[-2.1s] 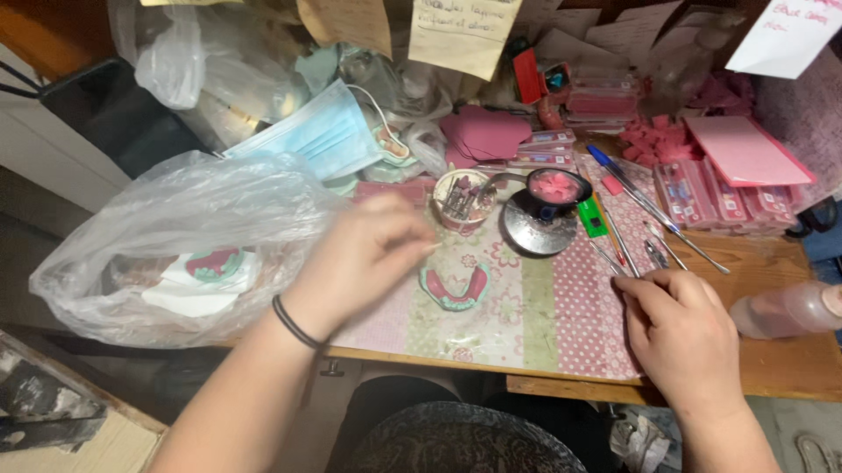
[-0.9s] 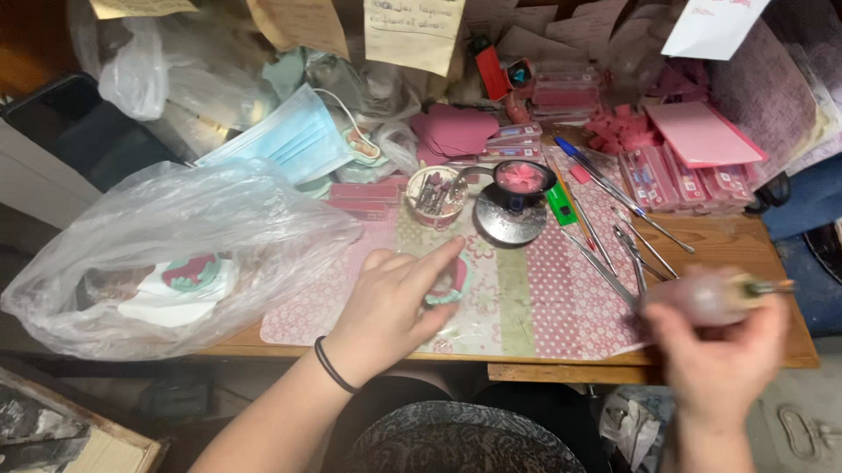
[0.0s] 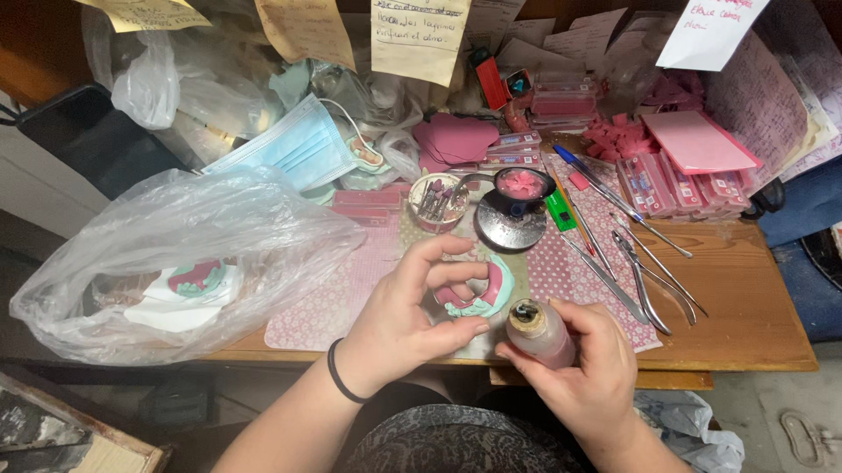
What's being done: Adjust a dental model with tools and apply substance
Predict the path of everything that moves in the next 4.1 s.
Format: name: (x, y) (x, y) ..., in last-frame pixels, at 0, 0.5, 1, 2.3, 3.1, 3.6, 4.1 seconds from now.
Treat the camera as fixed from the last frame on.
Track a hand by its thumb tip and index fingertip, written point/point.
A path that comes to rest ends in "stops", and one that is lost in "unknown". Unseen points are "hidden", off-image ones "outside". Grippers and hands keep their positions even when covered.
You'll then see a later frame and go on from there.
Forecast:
green dental model with pink wax: (476, 292) (483, 296) (471, 279) (472, 293) (468, 300) (466, 301) (470, 308)
translucent pink torch bottle with nozzle: (541, 334) (701, 297) (755, 279) stops
flat metal wax knife: (606, 279) (606, 279) (606, 279) (611, 315) (574, 316) stops
left hand: (484, 328)/(467, 249) (483, 320)/(490, 285) (466, 295)/(475, 267) (476, 309)/(488, 282) (477, 312)/(488, 287) (477, 314)/(487, 289) (478, 324)/(491, 296)
right hand: (503, 352)/(559, 306) (648, 300)/(724, 289) (703, 296)/(704, 303) (560, 298)/(560, 273) (513, 315)/(537, 309) (509, 319)/(527, 316) (520, 324)/(533, 321)

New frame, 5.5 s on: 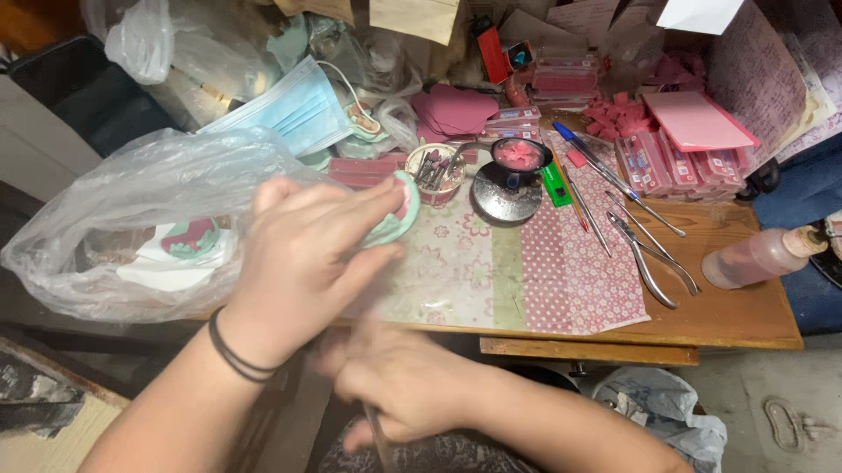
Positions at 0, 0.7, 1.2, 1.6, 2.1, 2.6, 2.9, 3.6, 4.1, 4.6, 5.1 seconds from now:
green dental model with pink wax: (397, 213) (439, 250) (460, 269) (460, 269) (460, 269) (460, 269) (460, 269) (481, 255) (483, 252) (482, 250) (468, 277)
translucent pink torch bottle with nozzle: (759, 258) (759, 258) (759, 258) (759, 258) (759, 258) (759, 258) (762, 256) (532, 304) (524, 302) (541, 298) (736, 257)
flat metal wax knife: (376, 431) (543, 249) (534, 233) (580, 261) stops
left hand: (402, 246)/(400, 198) (478, 281)/(478, 245) (453, 302)/(420, 229) (465, 300)/(438, 240) (373, 234)/(367, 249) (384, 238)/(393, 222) (479, 303)/(426, 242) (488, 280)/(452, 219) (485, 274)/(454, 213) (486, 272)/(452, 212) (478, 305)/(451, 245)
right hand: (345, 449)/(351, 398) (558, 278)/(550, 289) (531, 265)/(537, 269) (513, 274)/(508, 249) (523, 269)/(526, 239) (675, 283)/(671, 292) (721, 257)/(765, 248) (504, 335)/(537, 279) (492, 327)/(529, 281) (512, 319)/(549, 280) (689, 264)/(753, 246)

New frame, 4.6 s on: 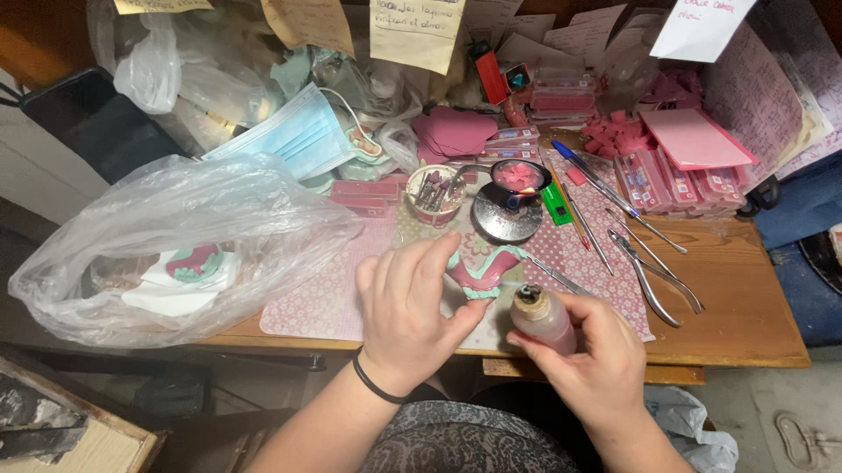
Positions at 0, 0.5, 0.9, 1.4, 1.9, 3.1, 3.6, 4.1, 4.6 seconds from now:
green dental model with pink wax: (482, 275) (469, 297) (463, 305) (463, 305) (463, 305) (464, 312) stops
translucent pink torch bottle with nozzle: (542, 319) (735, 277) (738, 263) (731, 268) stops
small thin metal wire: hidden hidden hidden (400, 250) hidden (477, 308) stops
left hand: (486, 297)/(452, 237) (480, 326)/(451, 266) (456, 309)/(408, 266) (400, 280)/(395, 267) (404, 350)/(399, 352) (485, 330)/(457, 274) (483, 327)/(454, 303) (481, 314)/(461, 307) (481, 328)/(466, 286)
right hand: (513, 341)/(550, 301) (691, 283)/(754, 266) (715, 273)/(748, 249) (645, 322)/(688, 318) (578, 318)/(585, 312) (493, 306)/(481, 301) stops

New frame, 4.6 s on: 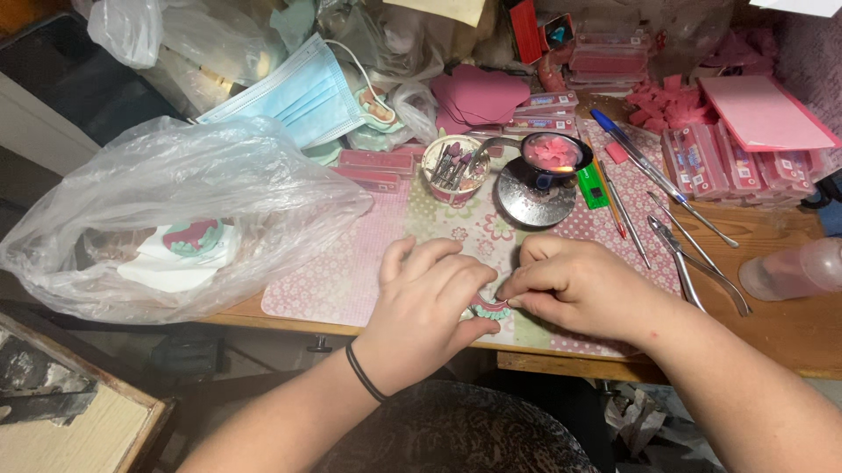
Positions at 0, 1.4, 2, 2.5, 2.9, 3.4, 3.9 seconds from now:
green dental model with pink wax: (489, 306) (501, 305) (504, 301) (500, 309) (494, 300) (498, 299) (514, 277)
translucent pink torch bottle with nozzle: (792, 271) (792, 271) (792, 271) (792, 271) (792, 271) (792, 271) (756, 293)
left hand: (500, 327)/(487, 281) (498, 321)/(479, 308) (486, 300)/(474, 317) (498, 322)/(473, 311) (498, 325)/(489, 279) (529, 330)/(474, 268) (525, 317)/(488, 220)
right hand: (515, 300)/(498, 298) (519, 307)/(508, 300) (514, 303)/(507, 298) (526, 302)/(504, 293) (534, 292)/(519, 283) (694, 293)/(687, 286) (708, 304)/(791, 291)

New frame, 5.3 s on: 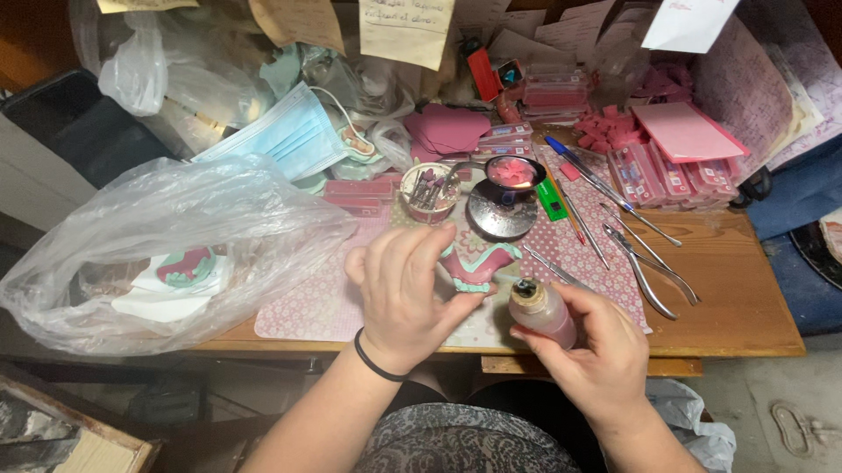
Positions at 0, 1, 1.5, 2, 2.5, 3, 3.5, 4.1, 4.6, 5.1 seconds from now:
green dental model with pink wax: (475, 269) (450, 279) (450, 279) (450, 279) (450, 283) (451, 286) (454, 292) (455, 290) (467, 292) (463, 292)
translucent pink torch bottle with nozzle: (542, 313) (741, 260) stops
small thin metal wire: hidden hidden hidden hidden (511, 290) (463, 284) (461, 288) (462, 290) hidden hidden
left hand: (486, 298)/(444, 229) (540, 343)/(528, 293) (561, 344)/(546, 313) (555, 296)/(549, 300) (492, 271)/(483, 280) (463, 311)/(444, 242) (462, 304)/(452, 274) (466, 300)/(449, 284) (473, 295)/(451, 291) (471, 304)/(448, 290)
right hand: (518, 334)/(552, 289) (570, 330)/(584, 317) (547, 357)/(577, 332) (564, 354)/(576, 305) (518, 284)/(515, 287) (473, 278)/(479, 276) (474, 285)/(477, 281) (470, 286)/(468, 282) (476, 285)/(471, 281) (475, 295)/(472, 290)

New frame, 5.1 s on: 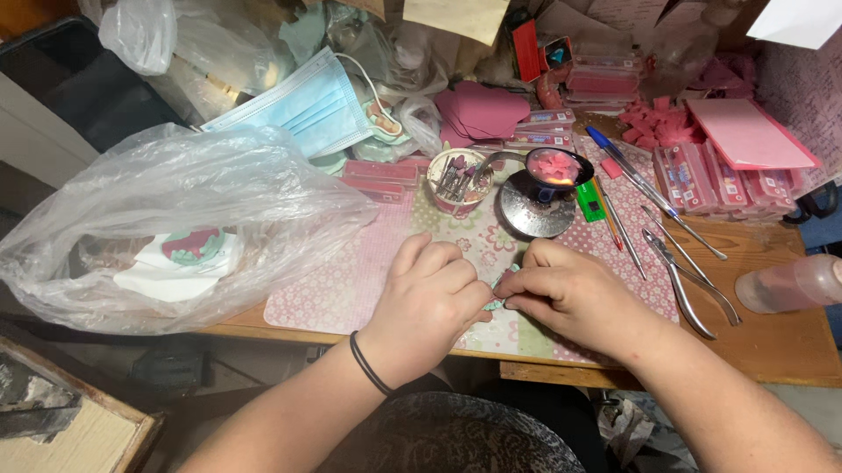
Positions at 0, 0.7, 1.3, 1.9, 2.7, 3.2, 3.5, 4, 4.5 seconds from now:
left hand: (502, 315)/(477, 296) (502, 314)/(476, 301) (494, 312)/(483, 286) (492, 313)/(480, 293) (506, 311)/(479, 301) (506, 312)/(477, 303) (499, 312)/(477, 300) (497, 314)/(496, 273) (486, 322)/(459, 248)
right hand: (504, 301)/(500, 296) (506, 302)/(501, 294) (503, 304)/(499, 291) (505, 293)/(503, 287) (511, 298)/(518, 306) (511, 295)/(513, 302) (510, 295)/(500, 280) (513, 296)/(500, 268) (512, 299)/(510, 259)

